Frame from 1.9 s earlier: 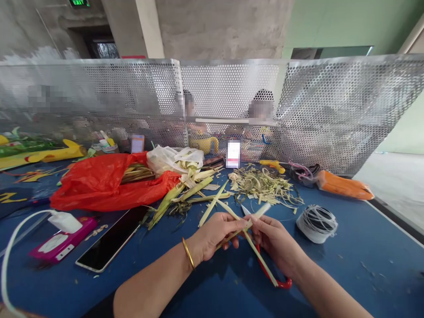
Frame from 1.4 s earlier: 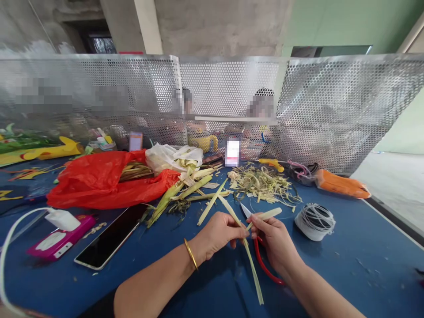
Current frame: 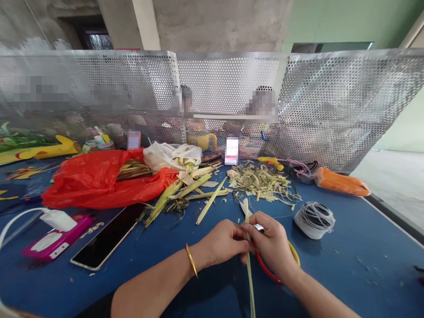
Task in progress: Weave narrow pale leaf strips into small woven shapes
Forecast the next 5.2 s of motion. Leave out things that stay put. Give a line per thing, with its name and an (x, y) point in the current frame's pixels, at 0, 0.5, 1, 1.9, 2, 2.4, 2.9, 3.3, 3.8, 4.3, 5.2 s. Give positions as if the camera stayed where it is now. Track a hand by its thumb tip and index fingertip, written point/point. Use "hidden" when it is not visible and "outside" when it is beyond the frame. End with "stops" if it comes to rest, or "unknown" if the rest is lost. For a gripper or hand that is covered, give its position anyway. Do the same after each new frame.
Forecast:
woven cross of pale leaf strips: (248, 231) (239, 214) (239, 218) (245, 228) (245, 229) (245, 230) (256, 243) (259, 219) (251, 228) (251, 233) (254, 246)
left hand: (257, 248)/(256, 258) (243, 210)/(242, 212) (247, 216)/(246, 219) (251, 229)/(251, 236) (250, 229)/(250, 235) (249, 225)/(250, 236) (258, 235)/(263, 255) (227, 195)/(233, 206) (256, 227)/(257, 228) (257, 231)/(253, 240) (269, 251)/(254, 266)
right hand: (245, 222)/(250, 236) (246, 222)/(238, 216) (244, 223)/(247, 238) (254, 210)/(260, 224) (258, 207)/(261, 219) (270, 200)/(268, 198) (244, 217)/(247, 227) (269, 200)/(271, 209) (261, 208)/(261, 214) (253, 210)/(258, 222) (245, 220)/(253, 236)

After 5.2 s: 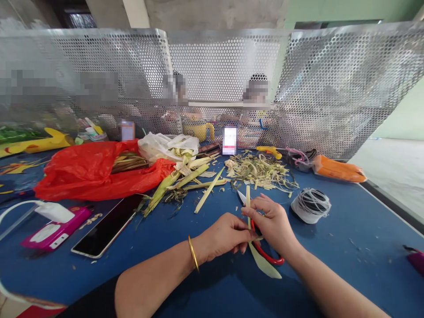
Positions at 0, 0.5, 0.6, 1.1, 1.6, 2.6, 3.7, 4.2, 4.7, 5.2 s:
woven cross of pale leaf strips: (250, 231) (242, 221) (240, 217) (238, 203) (239, 204) (233, 205) (243, 207) (241, 208) (242, 212) (242, 214)
left hand: (264, 235)/(250, 249) (248, 214)/(248, 229) (241, 207)/(244, 221) (239, 203)/(246, 202) (244, 206)/(245, 207) (237, 204)/(236, 202) (245, 210)/(243, 208) (241, 212)/(236, 207) (243, 214)/(237, 211) (248, 217)/(239, 213)
right hand: (241, 207)/(249, 222) (257, 197)/(258, 202) (256, 202)/(257, 206) (245, 213)/(240, 215) (242, 213)/(237, 217) (241, 215)/(229, 214) (248, 208)/(252, 211) (252, 203)/(248, 212) (246, 212)/(250, 220) (245, 213)/(248, 218)

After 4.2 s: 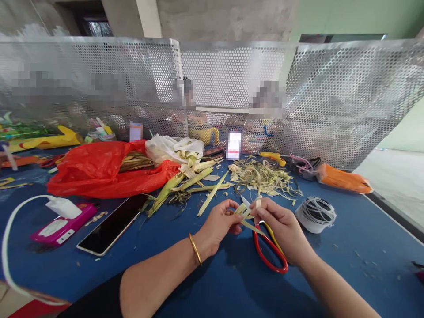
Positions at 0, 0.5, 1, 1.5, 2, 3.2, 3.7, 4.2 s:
woven cross of pale leaf strips: (245, 213) (246, 218) (246, 220) (254, 237) (253, 239) (241, 218) (241, 211) (238, 208)
left hand: (245, 217)/(240, 212) (247, 220)/(241, 217) (252, 223)/(243, 218) (251, 242)/(249, 247) (263, 240)/(253, 253) (253, 216)/(248, 226) (253, 217)/(249, 221) (248, 206)/(245, 211)
right hand: (257, 208)/(253, 218) (250, 217)/(254, 226) (249, 219)/(252, 224) (250, 216)/(255, 226) (255, 206)/(256, 215) (259, 212)/(255, 208) (248, 233)/(239, 236) (244, 237)/(236, 229)

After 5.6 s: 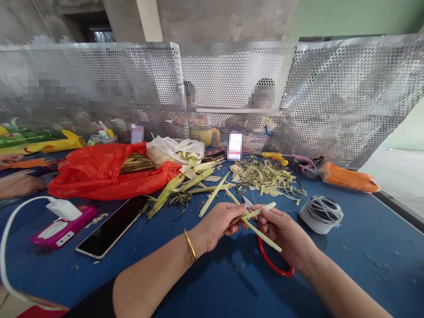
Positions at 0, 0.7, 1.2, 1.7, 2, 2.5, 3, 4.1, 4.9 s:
woven cross of pale leaf strips: (248, 217) (258, 228) (258, 242) (261, 246) (247, 206) (247, 209) (242, 207) (241, 213) (242, 209)
left hand: (251, 204)/(250, 222) (261, 222)/(257, 233) (267, 235)/(257, 250) (268, 243)/(258, 259) (253, 211)/(255, 212) (255, 215)/(254, 210) (246, 215)/(247, 215) (249, 205)/(249, 217) (246, 204)/(248, 212)
right hand: (260, 208)/(253, 208) (268, 205)/(266, 214) (252, 220)/(253, 232) (256, 213)/(261, 226) (262, 218)/(260, 225) (246, 228)/(253, 248) (257, 223)/(256, 219) (255, 227)/(262, 246) (263, 210)/(256, 220)

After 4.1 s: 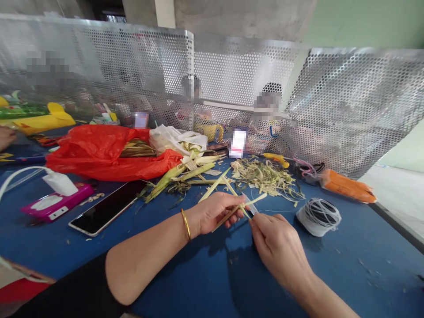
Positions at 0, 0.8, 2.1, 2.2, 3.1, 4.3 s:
woven cross of pale leaf strips: (241, 205) (242, 201) (250, 216) (249, 215) (247, 211) (245, 208)
left hand: (250, 198)/(248, 210) (247, 196)/(248, 205) (258, 213)/(259, 220) (257, 213)/(257, 222) (249, 199)/(254, 213) (254, 212)/(253, 212)
right hand: (253, 220)/(259, 239) (264, 203)/(255, 213) (252, 215)/(254, 230) (251, 215)/(254, 231) (256, 213)/(255, 226) (253, 215)/(250, 226)

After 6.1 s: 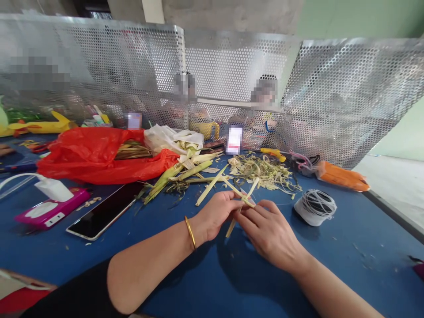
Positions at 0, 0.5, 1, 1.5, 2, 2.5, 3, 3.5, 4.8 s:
left hand: (251, 206)/(252, 202) (256, 207)/(255, 207) (255, 208)/(253, 205) (246, 201)/(247, 201) (241, 190)/(244, 195) (246, 199)/(244, 199) (250, 199)/(243, 199) (251, 203)/(244, 201) (256, 209)/(257, 213)
right hand: (244, 223)/(232, 218) (244, 225)/(243, 235) (243, 228)/(240, 239) (251, 210)/(254, 223) (265, 200)/(254, 221) (247, 207)/(254, 224) (249, 211)/(249, 220) (251, 211)/(252, 221) (261, 204)/(251, 206)

